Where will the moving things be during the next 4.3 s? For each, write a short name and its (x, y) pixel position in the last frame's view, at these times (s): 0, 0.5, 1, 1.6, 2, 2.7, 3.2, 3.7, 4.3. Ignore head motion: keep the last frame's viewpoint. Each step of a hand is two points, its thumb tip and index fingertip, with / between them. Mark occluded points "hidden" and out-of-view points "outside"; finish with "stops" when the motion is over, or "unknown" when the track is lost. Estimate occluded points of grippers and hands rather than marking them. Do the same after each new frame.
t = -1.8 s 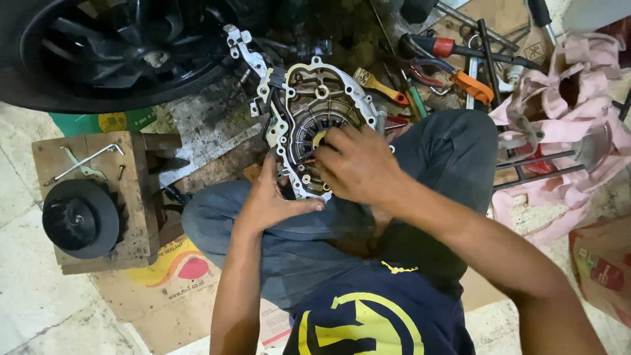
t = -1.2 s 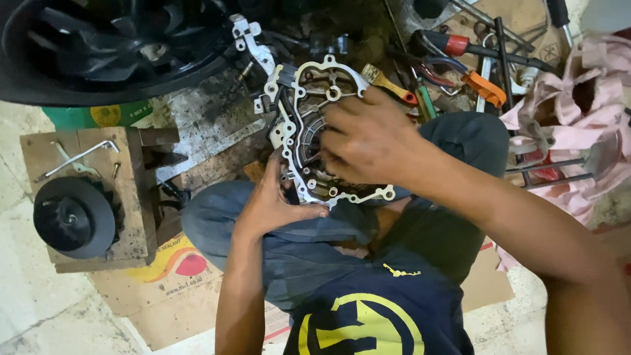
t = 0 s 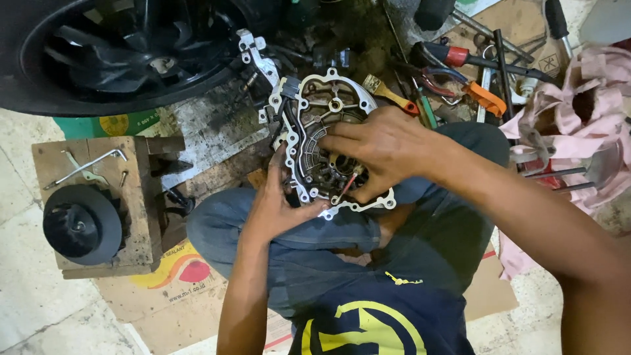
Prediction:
small red screwdriver: (347, 185) (344, 186) (358, 184) (311, 250) (311, 241) (352, 195) (350, 180) (323, 174) (324, 239)
small metal retaining clip: hidden hidden (262, 184) (293, 203) (294, 196) (285, 191) (275, 198) (279, 185) (302, 192)
left hand: (328, 206)/(284, 143) (327, 210)/(284, 146) (264, 201)/(257, 160) (296, 219)/(278, 179) (297, 205)/(298, 175) (283, 194)/(288, 193) (267, 195)/(270, 199) (292, 184)/(288, 171) (286, 209)/(288, 192)
right hand: (352, 194)/(327, 141) (362, 190)/(323, 142) (354, 190)/(343, 148) (306, 221)/(303, 205) (303, 214)/(302, 197) (349, 192)/(342, 158) (341, 185)/(339, 162) (336, 191)/(320, 147) (314, 224)/(314, 202)

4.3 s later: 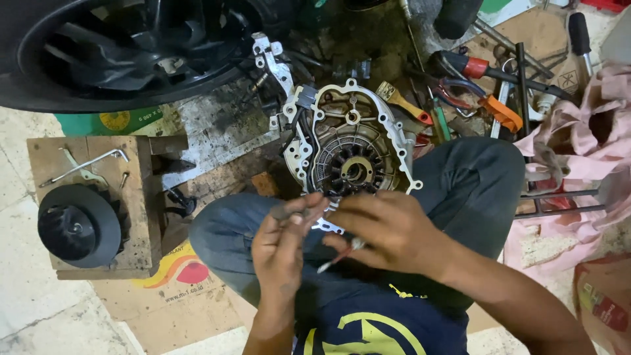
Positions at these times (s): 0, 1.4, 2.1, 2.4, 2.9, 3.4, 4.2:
small red screwdriver: (340, 256) (321, 206) (329, 219) (328, 217) (324, 220) (325, 219) (333, 218)
small metal retaining clip: (317, 206) (322, 199) (321, 196) (321, 195) (320, 193) (319, 193) hidden
left hand: (300, 222)/(303, 205) (312, 208)/(300, 184) (313, 206)/(301, 185) (315, 208)/(302, 191) (315, 193)/(304, 179) (324, 197)/(307, 177) (322, 195)/(306, 183)
right hand: (330, 240)/(331, 217) (339, 207)/(334, 195) (344, 208)/(334, 196) (348, 206)/(337, 197) (340, 201)/(338, 201) (338, 196)/(335, 202) (339, 197)/(344, 199)

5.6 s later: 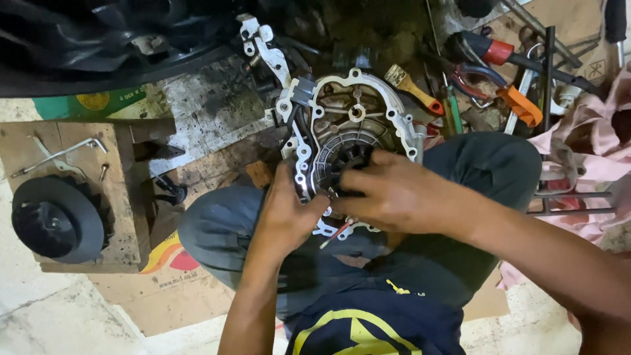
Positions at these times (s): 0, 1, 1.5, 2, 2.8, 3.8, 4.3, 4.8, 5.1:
silver engine cover with stator: (350, 154) (352, 156) (347, 155) (351, 155) (357, 158) (359, 163) (360, 161) (363, 158) (356, 162)
small red screwdriver: (337, 233) (357, 202) (348, 196) (377, 207) (388, 227) (386, 244) (389, 239) (581, 153) (567, 124)
left hand: (323, 199)/(311, 172) (320, 198)/(309, 169) (317, 197)/(306, 166) (322, 200)/(308, 169) (320, 255)/(333, 197) (317, 202)/(312, 198) (323, 198)/(332, 189) (314, 197)/(317, 190) (298, 211)/(317, 190)
right hand: (352, 209)/(347, 208) (377, 200)/(351, 146) (373, 197)/(342, 146) (386, 204)/(368, 164) (380, 228)/(381, 202) (374, 213)/(383, 203) (377, 198)/(386, 200) (545, 168)/(549, 142) (562, 127)/(568, 107)

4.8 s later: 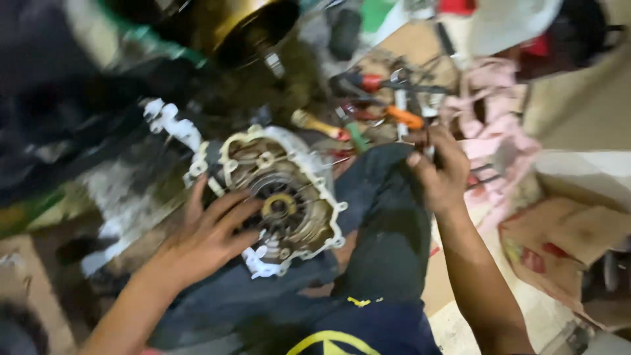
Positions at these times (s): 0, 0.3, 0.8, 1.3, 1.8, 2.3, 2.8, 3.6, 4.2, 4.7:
silver engine cover with stator: (275, 195) (271, 200) (269, 208) (271, 210) (265, 202) stops
small red screwdriver: (428, 141) (413, 123) (391, 97) (373, 74) (362, 77) hidden hidden hidden hidden hidden
long green-handled screwdriver: (345, 118) (345, 118) (345, 118) (345, 118) (345, 118) (345, 118) (344, 125) (399, 144) (378, 209) (376, 204)
left hand: (244, 242)/(244, 236) (233, 261)/(245, 235) (239, 260)/(248, 244) (239, 268)/(247, 250) (195, 265)/(172, 237) (169, 254)/(143, 239) (167, 259)/(148, 249) (188, 290)/(190, 288) (392, 236)/(398, 230) (388, 232)/(389, 232)
right hand: (409, 159)/(407, 139) (427, 125)/(426, 110) (380, 93)/(376, 75) (392, 94)/(392, 85) (393, 169)/(404, 139) (400, 227)/(418, 205) (366, 156)/(375, 135) (426, 162)/(418, 166) (434, 220)/(432, 219) (478, 174)/(482, 164)

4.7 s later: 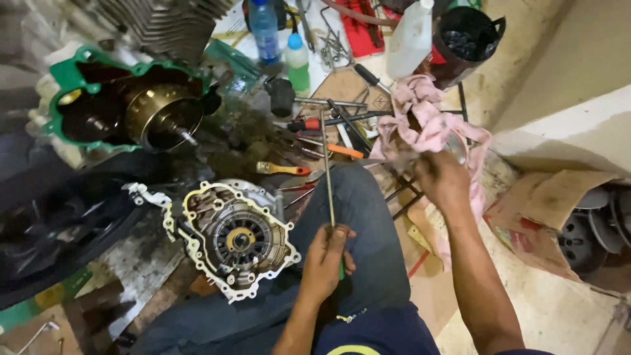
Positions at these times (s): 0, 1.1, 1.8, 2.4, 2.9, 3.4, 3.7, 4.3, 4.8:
long green-handled screwdriver: (331, 212) (340, 199) (339, 185) (341, 209) (339, 208) (327, 180) (324, 165) (334, 184) (351, 256)
dirty gray rag: (402, 164) (332, 213) (331, 180) (347, 53) (338, 114) (323, 118) (314, 121) (292, 126) (292, 126)
left hand: (341, 232)/(348, 234) (339, 231)/(355, 246) (347, 228)/(344, 221) (350, 242)/(339, 248) (349, 244)/(347, 244) (311, 273)/(304, 253) (60, 340)/(42, 333) (67, 317)/(64, 319) outside/(133, 345)
right hand: (421, 164)/(424, 155) (346, 228)/(334, 193) (338, 185)/(329, 184) (354, 42)/(347, 46) (355, 134)/(358, 128) (346, 151)/(337, 142) (322, 179)/(313, 163) (348, 215)/(336, 185) (381, 275)/(367, 246)

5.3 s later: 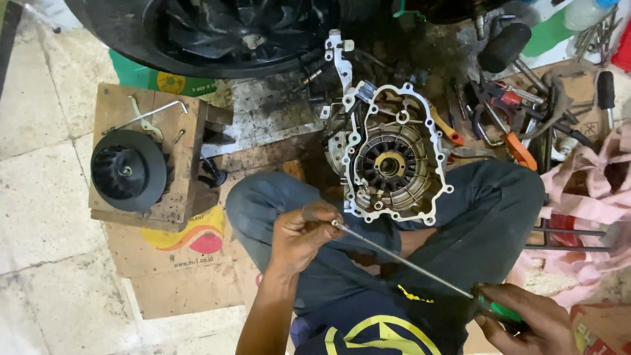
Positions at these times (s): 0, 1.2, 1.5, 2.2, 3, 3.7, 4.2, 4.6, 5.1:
long green-handled screwdriver: (449, 285) (487, 202) (483, 197) (438, 208) (399, 229) (353, 204) stops
small metal screw: (337, 225) (370, 179) (370, 178) hidden hidden hidden hidden hidden hidden
left hand: (330, 233)/(331, 216) (358, 184)/(372, 160) (342, 190)/(372, 157) (334, 217)/(373, 167) (334, 181)/(371, 175) (328, 179)/(372, 176) (334, 179)/(363, 177) (333, 181)/(365, 178) (332, 175)/(364, 179)
right hand: (482, 324)/(480, 293) (558, 236)/(576, 222) (544, 233)/(572, 227) (471, 250)/(471, 233) (427, 284)/(398, 258) (351, 269)/(336, 222) (375, 281)/(336, 239) (355, 278)/(326, 247) (325, 260)/(324, 230)

